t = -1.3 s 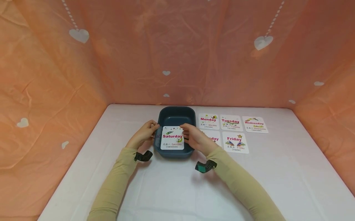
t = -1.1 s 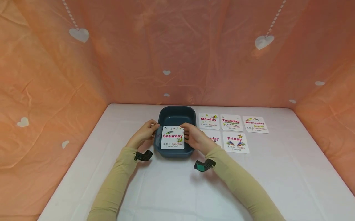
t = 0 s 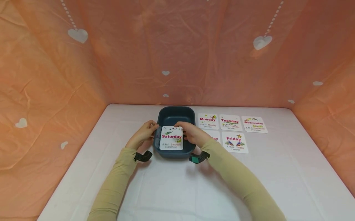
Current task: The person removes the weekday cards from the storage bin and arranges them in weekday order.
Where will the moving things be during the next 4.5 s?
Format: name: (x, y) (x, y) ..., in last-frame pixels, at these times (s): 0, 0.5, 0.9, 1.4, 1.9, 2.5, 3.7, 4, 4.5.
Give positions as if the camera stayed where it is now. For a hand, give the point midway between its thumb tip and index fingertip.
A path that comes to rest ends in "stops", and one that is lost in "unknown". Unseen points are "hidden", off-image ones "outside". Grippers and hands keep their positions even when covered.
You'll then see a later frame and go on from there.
Saturday flashcard: (171, 138) (171, 138) (171, 139) (172, 143) (173, 145) (174, 145) (173, 133) (172, 129) (173, 129)
right hand: (174, 126) (173, 126) (175, 130) (175, 136) (175, 138) (175, 139) (174, 126) (174, 123) (177, 121)

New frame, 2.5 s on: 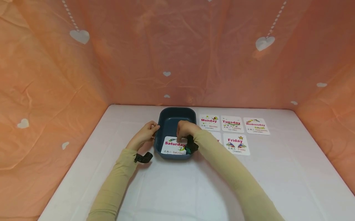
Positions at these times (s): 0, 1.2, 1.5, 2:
Saturday flashcard: (175, 146) (173, 134) (173, 130) (174, 130)
right hand: (176, 140) (175, 127) (175, 123) (178, 122)

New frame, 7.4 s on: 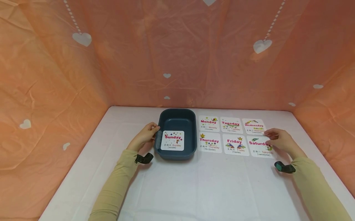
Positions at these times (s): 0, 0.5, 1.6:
right hand: (262, 138) (254, 129) (198, 123)

